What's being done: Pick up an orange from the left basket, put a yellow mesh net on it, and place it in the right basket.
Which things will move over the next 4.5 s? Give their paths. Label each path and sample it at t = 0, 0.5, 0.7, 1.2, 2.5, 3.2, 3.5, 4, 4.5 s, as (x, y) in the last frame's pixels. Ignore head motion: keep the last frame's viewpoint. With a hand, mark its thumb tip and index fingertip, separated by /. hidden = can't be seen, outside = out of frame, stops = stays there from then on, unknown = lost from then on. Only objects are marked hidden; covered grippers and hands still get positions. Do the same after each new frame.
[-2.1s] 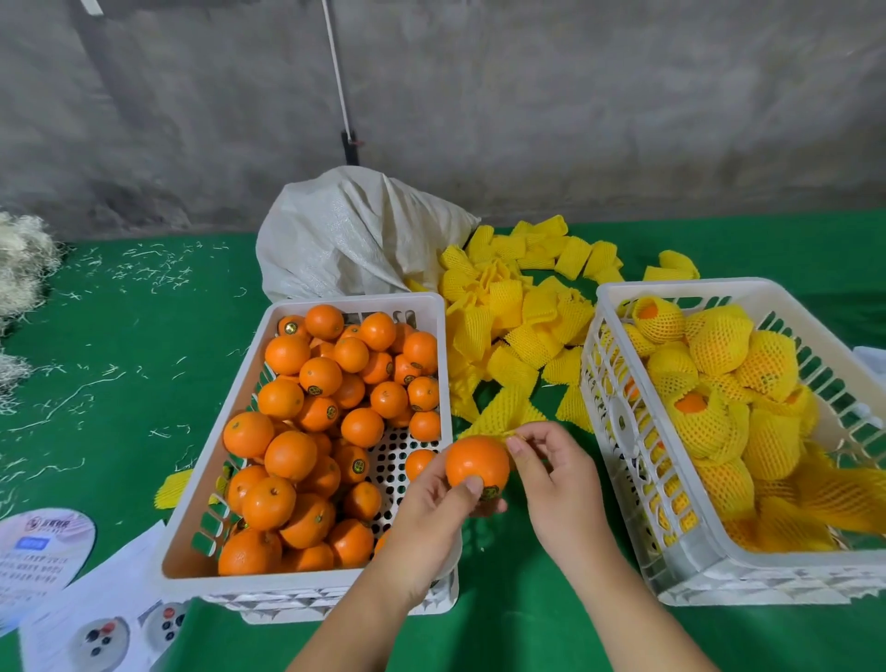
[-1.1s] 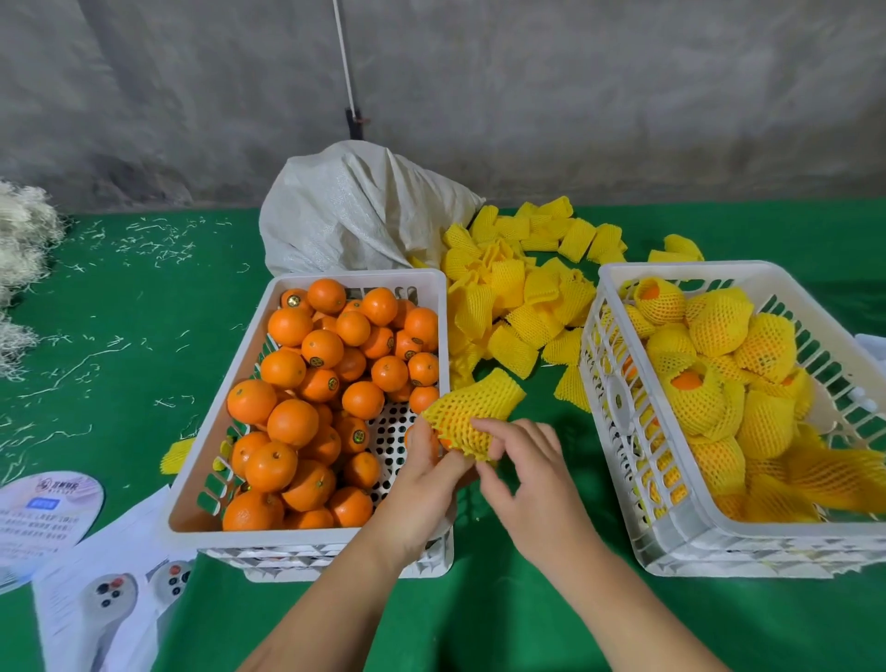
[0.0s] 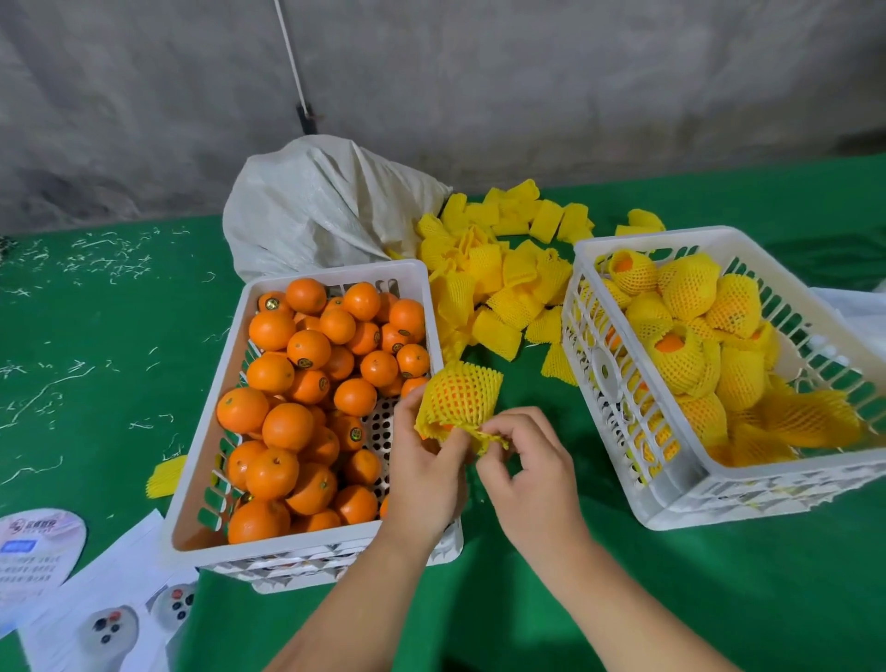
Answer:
orange: (450, 412) (495, 412) (562, 385) (671, 308) hidden hidden hidden hidden hidden
yellow mesh net: (460, 400) (496, 407) (559, 383) (674, 301) hidden hidden hidden hidden hidden
orange: hidden hidden hidden hidden (410, 426) (414, 413) (407, 397) (452, 369) (466, 410)
yellow mesh net: (496, 334) (496, 334) (496, 334) (496, 334) (496, 334) (496, 334) (488, 345) (480, 374) (483, 362)
left hand: (463, 428)/(440, 388) (493, 448)/(467, 383) (501, 450)/(478, 392) (479, 428)/(470, 397) (431, 426)/(393, 447) (437, 416)/(402, 415) (431, 399)/(398, 397) (467, 356)/(462, 347) (476, 404)/(463, 384)
right hand: (494, 446)/(485, 429) (459, 428)/(507, 382) (526, 391)/(590, 341) (686, 292)/(717, 253) (539, 388)/(552, 367) (513, 373)/(496, 356) (495, 362)/(494, 354) (477, 343)/(475, 341) (480, 377)/(481, 379)

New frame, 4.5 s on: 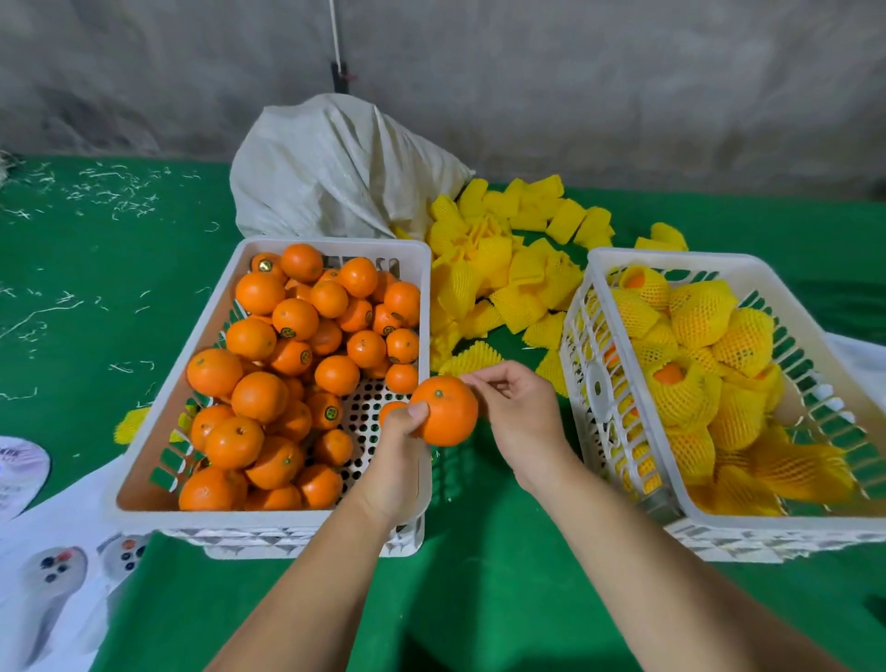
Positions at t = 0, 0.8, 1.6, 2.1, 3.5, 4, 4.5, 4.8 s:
orange: (444, 410) (417, 395) (403, 396) (422, 391) (681, 324) stops
yellow mesh net: (471, 363) (437, 378) (404, 382) (425, 382) (687, 318) stops
bunch of yellow mesh nets: (498, 277) (498, 277) (498, 277) (498, 277) (498, 277) (505, 269) (500, 285) (497, 299)
left hand: (450, 411)/(447, 382) (443, 387)/(397, 357) (417, 399)/(386, 386) (438, 392)/(422, 361) (473, 334)/(473, 307) (492, 282)/(473, 243) (491, 259)/(457, 249) (496, 267)/(482, 270)
right hand: (465, 378)/(465, 381) (449, 372)/(447, 373) (417, 433)/(438, 379) (444, 433)/(449, 411) (489, 336)/(500, 308) (528, 263)/(541, 239) (526, 258)/(546, 262) (515, 264)/(510, 282)

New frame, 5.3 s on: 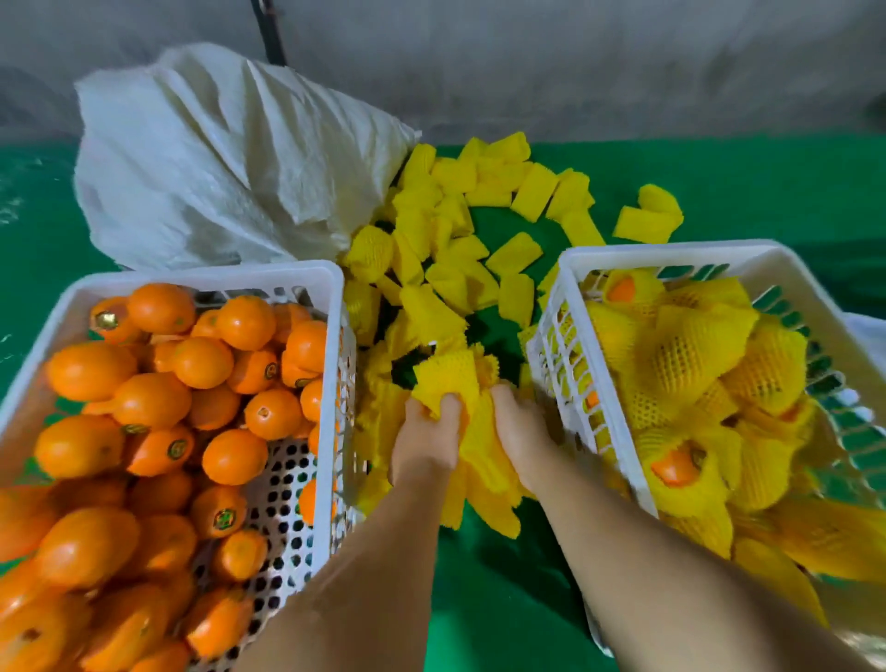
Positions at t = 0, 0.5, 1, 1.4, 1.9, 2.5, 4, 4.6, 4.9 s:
bunch of yellow mesh nets: (464, 409) (436, 438) (417, 448) (418, 432) stops
orange: hidden hidden hidden hidden (269, 426) (273, 421) outside (325, 635) (348, 634)
yellow mesh net: hidden hidden hidden (379, 516) (350, 517) (351, 532) (423, 554) (397, 579) (375, 578)
left hand: (448, 391)/(434, 399) (408, 421)/(393, 383) (419, 492)/(394, 444) (354, 493)/(365, 448) (252, 468)/(267, 384) (274, 431)/(274, 387) outside/(392, 567) (377, 666)/(316, 544) outside/(342, 563)
right hand: (496, 382)/(485, 402) (482, 427)/(539, 404) (439, 458)/(461, 412) (442, 497)/(417, 497) (399, 518)/(427, 468) (384, 538)/(414, 492) (433, 565)/(427, 548) (406, 597)/(392, 570) (416, 622)/(406, 571)

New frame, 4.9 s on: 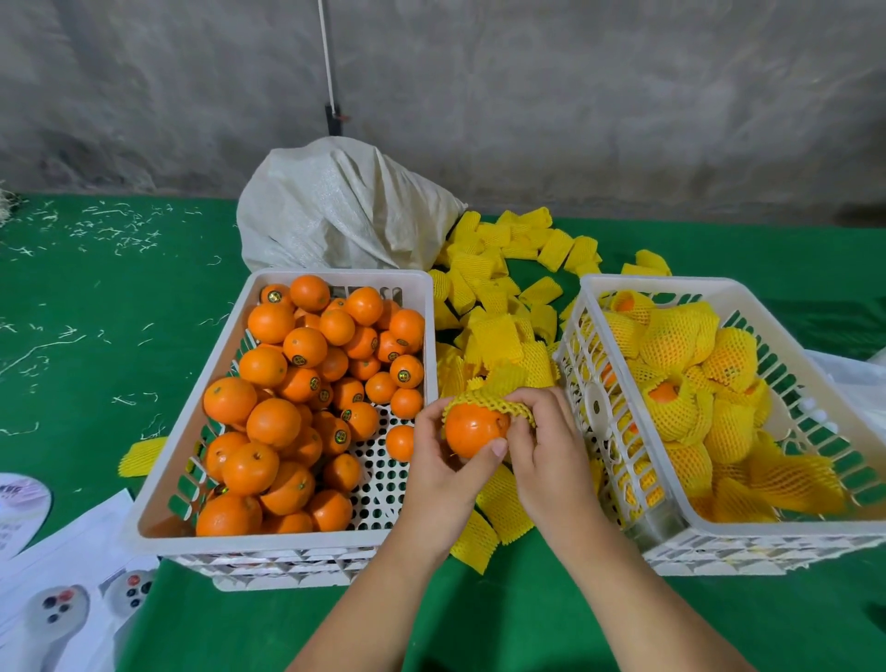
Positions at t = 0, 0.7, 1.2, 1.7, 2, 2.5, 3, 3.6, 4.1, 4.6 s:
orange: (475, 430) (476, 423) (477, 422) (493, 426) (473, 418) (468, 413) (473, 416) (488, 422) (623, 445) (746, 466)
yellow mesh net: (493, 395) (482, 393) (478, 399) (490, 400) (473, 399) (466, 400) (473, 410) (488, 416) (623, 443) (750, 467)
left hand: (507, 446)/(466, 402) (499, 438)/(459, 401) (489, 422)/(458, 396) (524, 440)/(479, 402) (507, 432)/(455, 408) (496, 426)/(445, 385) (494, 437)/(444, 391) (506, 462)/(475, 390) (398, 439)/(364, 394) (372, 501)/(381, 449)
right hand: (518, 411)/(507, 397) (524, 410)/(510, 396) (517, 412)/(505, 383) (524, 399)/(514, 383) (498, 414)/(492, 401) (509, 416)/(502, 395) (530, 423)/(517, 403) (453, 453)/(502, 373) (679, 430)/(797, 410) (515, 481)/(512, 450)

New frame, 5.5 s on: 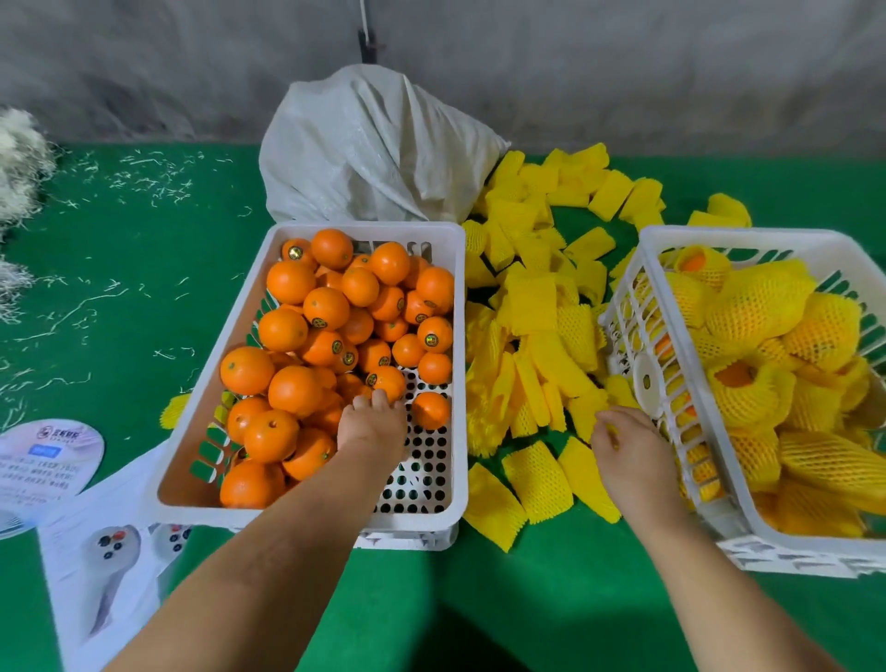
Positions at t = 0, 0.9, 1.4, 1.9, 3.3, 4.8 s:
orange: hidden (429, 423) (435, 428) (472, 475) (470, 429) (470, 433)
yellow mesh net: (592, 413) (522, 394) (493, 389) (499, 388) (476, 356) (361, 378)
left hand: (402, 446)/(392, 403) (418, 392)/(436, 384) (410, 388)/(447, 385) (487, 440)/(501, 415) (482, 424)/(459, 372) (478, 424)/(459, 373)
right hand: (599, 429)/(598, 417) (544, 391)/(562, 371) (509, 390)/(532, 386) (499, 409)/(507, 384) (507, 379)/(537, 356) (470, 382)/(465, 371)

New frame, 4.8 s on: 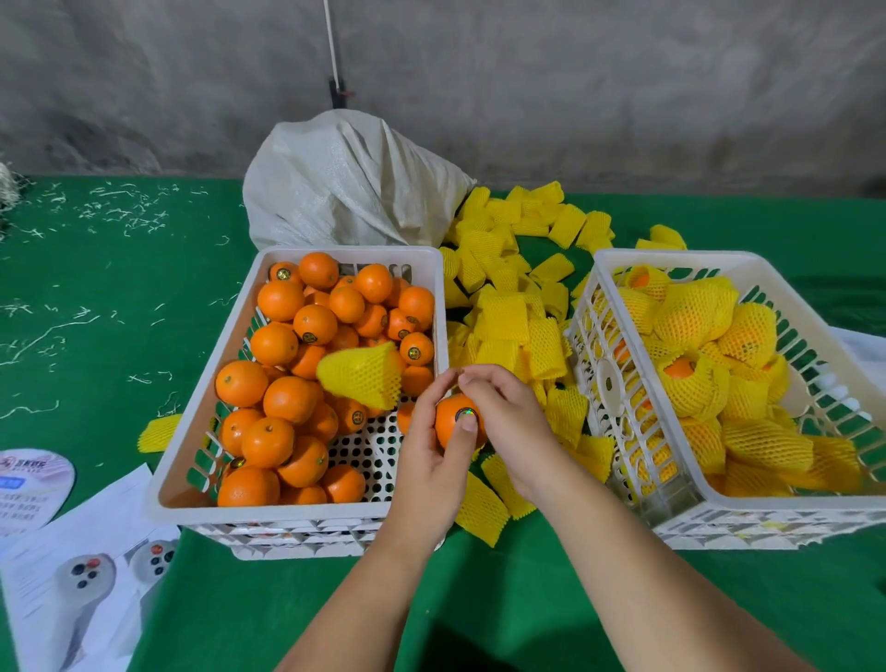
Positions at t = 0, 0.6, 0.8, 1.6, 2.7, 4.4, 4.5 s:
orange: (460, 421) (473, 402) (464, 406) (450, 398) (499, 398) hidden hidden
yellow mesh net: (361, 374) (401, 369) (399, 369) (458, 360) (487, 377) hidden hidden
left hand: (467, 410)/(448, 368) (393, 367)/(374, 340) (411, 388)/(376, 356) (423, 381)/(433, 356) (462, 395)/(477, 372) (417, 442)/(416, 397) (413, 448)/(414, 398)
right hand: (458, 376)/(453, 367) (482, 375)/(477, 373) (474, 378)/(466, 375) (432, 404)/(442, 362) (470, 402)/(506, 345) (654, 407)/(686, 377) (590, 412)/(604, 378)

